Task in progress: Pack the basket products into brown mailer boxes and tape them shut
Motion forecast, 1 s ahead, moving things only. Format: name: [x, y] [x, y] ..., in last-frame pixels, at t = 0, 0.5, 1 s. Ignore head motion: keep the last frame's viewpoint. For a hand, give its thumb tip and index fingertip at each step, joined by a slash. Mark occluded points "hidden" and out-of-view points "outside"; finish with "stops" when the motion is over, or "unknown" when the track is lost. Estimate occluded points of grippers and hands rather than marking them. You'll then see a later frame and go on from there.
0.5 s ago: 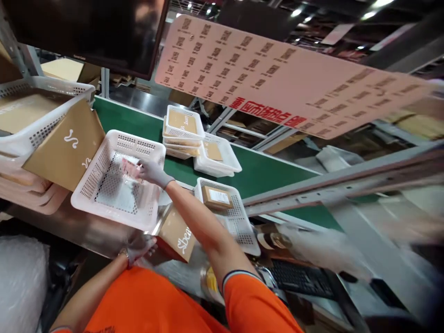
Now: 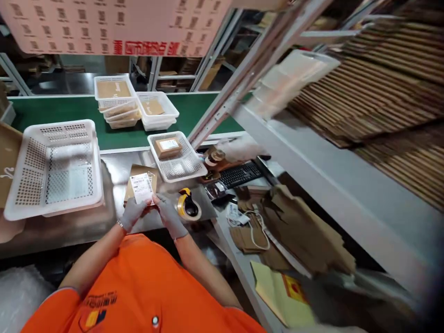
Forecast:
white shipping label: [142, 188] [180, 211] [179, 213]
left hand: [153, 199]/[150, 197] [190, 223]/[182, 218] [189, 224]/[182, 220]
right hand: [151, 195]/[147, 201] [196, 228]/[188, 229] [194, 231]/[188, 230]

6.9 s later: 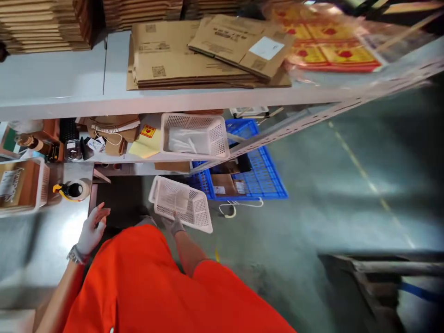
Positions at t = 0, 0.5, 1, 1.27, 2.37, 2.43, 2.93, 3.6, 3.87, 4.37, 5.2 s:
white perforated plastic basket: [115, 209] [157, 208] hidden hidden hidden hidden hidden hidden hidden hidden hidden
left hand: [106, 218]/[103, 205] outside outside outside outside outside outside outside outside outside [16, 291]/[17, 294]

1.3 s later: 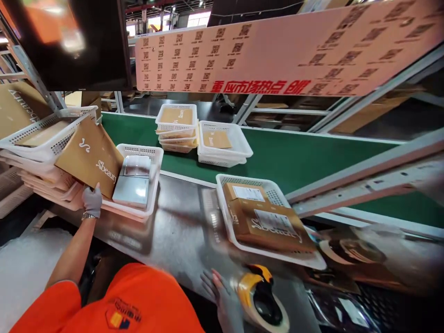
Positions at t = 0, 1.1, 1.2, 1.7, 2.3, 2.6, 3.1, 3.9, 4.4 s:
large folding brown mailer box: [90, 157] [174, 174] [220, 193] [231, 237] [235, 242] [231, 240] [219, 231] [233, 236] [231, 233]
left hand: [99, 185]/[97, 187] [140, 195]/[144, 192] [165, 200]/[171, 200] [184, 211]/[181, 201] [191, 205]/[180, 195] [193, 195]/[181, 186] [190, 210]/[184, 193] [195, 241]/[190, 240] [203, 230]/[187, 200]
right hand: [213, 275]/[213, 271] [223, 243]/[222, 234] unknown

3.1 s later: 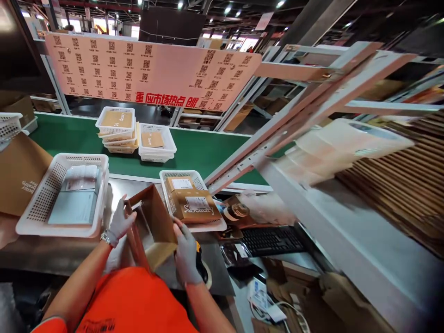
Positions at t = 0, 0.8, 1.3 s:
left hand: [133, 211]/[128, 196] [138, 240]/[134, 240] [146, 225]/[133, 201]

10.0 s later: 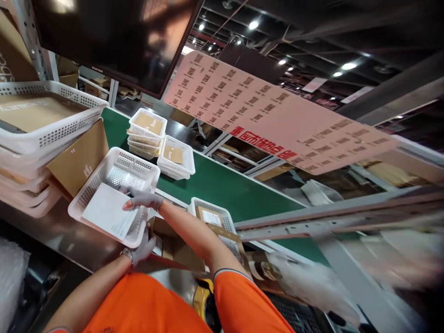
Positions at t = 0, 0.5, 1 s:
pale blue product box: [111, 210] [186, 241] [181, 245]
right hand: [124, 208]/[121, 195] [204, 258]/[195, 221] [192, 273]/[185, 236]

